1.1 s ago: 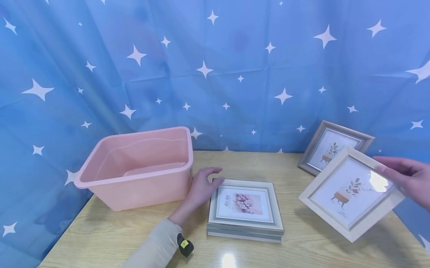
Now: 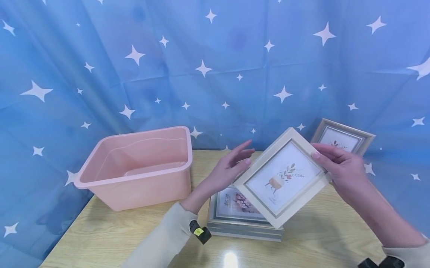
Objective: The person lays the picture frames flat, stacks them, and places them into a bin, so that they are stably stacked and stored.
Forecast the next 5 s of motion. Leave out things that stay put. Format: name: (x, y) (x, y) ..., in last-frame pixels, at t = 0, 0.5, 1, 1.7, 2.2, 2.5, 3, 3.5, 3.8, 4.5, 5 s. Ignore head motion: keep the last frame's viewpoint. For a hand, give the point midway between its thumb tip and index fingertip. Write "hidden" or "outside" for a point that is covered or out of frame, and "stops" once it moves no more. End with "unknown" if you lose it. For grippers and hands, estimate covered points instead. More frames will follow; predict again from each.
cream picture frame with deer print: (283, 178) (273, 184) (274, 185) (275, 179) (272, 176) (269, 175) (257, 184) (246, 195) (245, 198) stops
left hand: (257, 152) (272, 149) (272, 153) (264, 161) (253, 161) (245, 160) (234, 161) (229, 168) (229, 172) (228, 175) (228, 175)
right hand: (317, 151) (305, 155) (304, 155) (308, 154) (309, 154) (309, 158) (296, 177) (286, 196) stops

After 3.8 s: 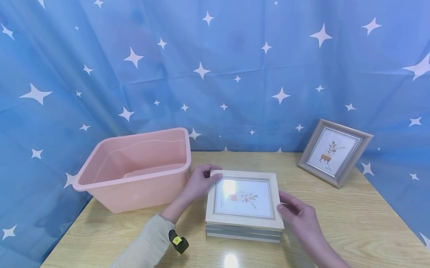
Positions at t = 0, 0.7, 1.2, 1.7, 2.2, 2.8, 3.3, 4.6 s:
silver-gray picture frame with deer print: (333, 153) (333, 153) (333, 153) (333, 153) (333, 153) (333, 153) (325, 152) (310, 154)
left hand: (227, 172) (227, 176) (227, 176) (227, 177) (226, 176) (226, 175) (226, 175) (242, 155)
right hand: (284, 200) (283, 200) (284, 200) (290, 192) (348, 135) (358, 126) (356, 129) (362, 142)

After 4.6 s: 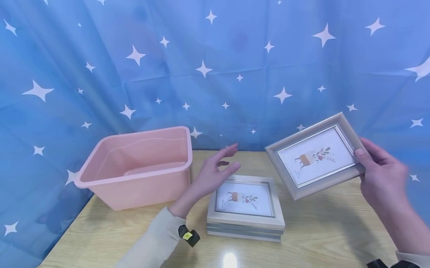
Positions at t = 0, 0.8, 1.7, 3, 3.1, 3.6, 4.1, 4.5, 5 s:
silver-gray picture frame with deer print: (316, 156) (275, 175) (263, 179) (268, 170) (266, 171) (255, 172) (246, 182) (246, 190) (245, 191)
left hand: (244, 154) (267, 140) (265, 145) (248, 156) (246, 156) (232, 152) (230, 156) (230, 163) (230, 166)
right hand: (362, 143) (313, 151) (300, 152) (309, 152) (309, 153) (296, 167) (287, 191) (286, 200) (287, 202)

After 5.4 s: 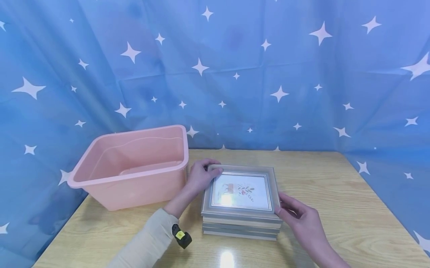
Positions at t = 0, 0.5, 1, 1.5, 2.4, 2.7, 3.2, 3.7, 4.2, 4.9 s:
pink plastic bin: (134, 167) (134, 167) (134, 167) (134, 167) (134, 167) (134, 167) (134, 167) (134, 167) (137, 165) (159, 156)
left hand: (226, 166) (226, 168) (226, 168) (225, 168) (212, 152) (174, 148) (114, 159) (91, 165) (91, 163) (117, 153)
right hand: (283, 200) (282, 199) (282, 199) (284, 199) (273, 156) (240, 141) (206, 141) (184, 144) (187, 146) (206, 138)

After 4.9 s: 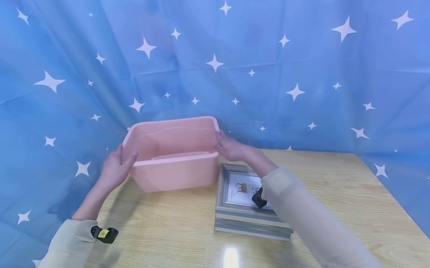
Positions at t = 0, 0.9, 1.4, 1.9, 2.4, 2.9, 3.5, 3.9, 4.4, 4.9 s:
pink plastic bin: (173, 153) (198, 148) (218, 146) (233, 147) (244, 146) (251, 147) stops
left hand: (132, 148) (160, 141) (181, 137) (197, 136) (207, 135) (215, 134) (215, 133) (216, 154) (233, 178) (235, 178)
right hand: (220, 136) (244, 130) (265, 132) (283, 134) (294, 134) (303, 134) (316, 129) (316, 152) (289, 182) (287, 183)

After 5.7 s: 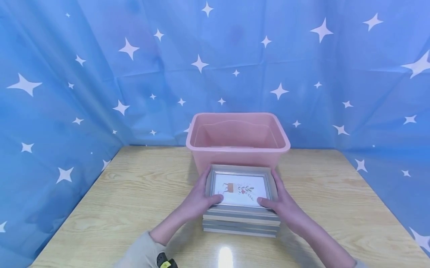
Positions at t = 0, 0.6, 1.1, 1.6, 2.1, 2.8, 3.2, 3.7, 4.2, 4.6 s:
cream picture frame with deer print: (241, 220) (241, 221) (241, 221) (241, 220) (241, 221) (241, 228) (241, 231) hidden hidden hidden
silver-gray picture frame with deer print: (241, 191) (240, 191) (241, 190) (241, 190) (241, 190) (241, 197) (241, 199) (243, 195) (240, 182) (244, 171)
left hand: (221, 179) (220, 181) (220, 181) (220, 181) (219, 181) (218, 188) (217, 188) (217, 184) (209, 170) (211, 159)
right hand: (271, 183) (272, 182) (272, 181) (272, 182) (272, 183) (275, 189) (277, 193) (281, 191) (284, 179) (291, 166)

